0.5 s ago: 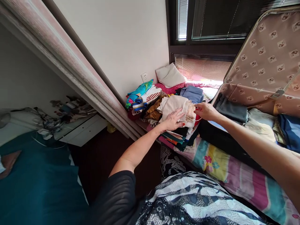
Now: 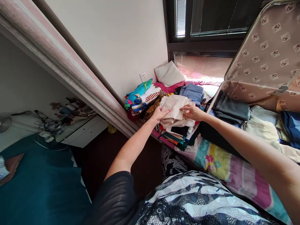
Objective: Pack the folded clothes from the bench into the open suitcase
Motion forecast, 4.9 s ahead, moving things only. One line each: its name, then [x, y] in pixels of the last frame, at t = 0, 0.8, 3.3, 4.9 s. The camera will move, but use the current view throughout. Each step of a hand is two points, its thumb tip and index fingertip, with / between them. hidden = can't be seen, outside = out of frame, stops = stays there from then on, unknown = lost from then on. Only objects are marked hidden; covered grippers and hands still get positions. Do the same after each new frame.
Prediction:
beige folded garment: [174, 108] [173, 109] [216, 66] outside
left hand: [172, 109]/[166, 109] [166, 100]/[165, 102] [198, 84]/[191, 73] [291, 161]/[289, 144]
right hand: [183, 114]/[179, 110] [185, 111]/[183, 99] [231, 65]/[232, 58] outside

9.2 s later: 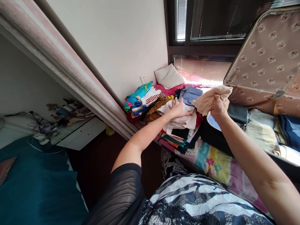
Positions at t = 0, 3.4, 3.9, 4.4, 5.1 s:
peach shorts: [211, 99] [218, 101] [206, 109] [192, 116] [192, 116]
off-white garment: [177, 117] [173, 115] [165, 110] [163, 113] [150, 97]
left hand: [190, 114]/[180, 98] [191, 113]/[190, 110] [157, 89]/[156, 91] [159, 93]/[159, 93] [129, 48]/[131, 52]
right hand: [213, 93]/[216, 94] [226, 94]/[228, 97] unknown

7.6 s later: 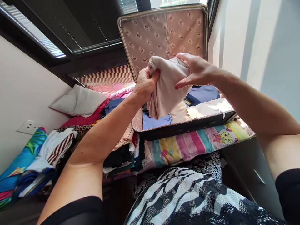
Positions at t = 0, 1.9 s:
peach shorts: [126, 136] [118, 134]
off-white garment: [166, 84] [153, 118]
left hand: [162, 68]/[160, 72] [129, 147]/[125, 135]

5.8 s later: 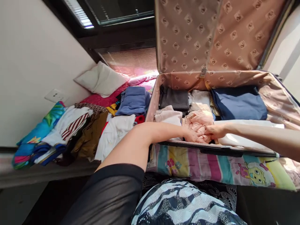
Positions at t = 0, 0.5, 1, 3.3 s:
blue folded garment: [133, 101] [133, 101] [133, 101] [124, 61]

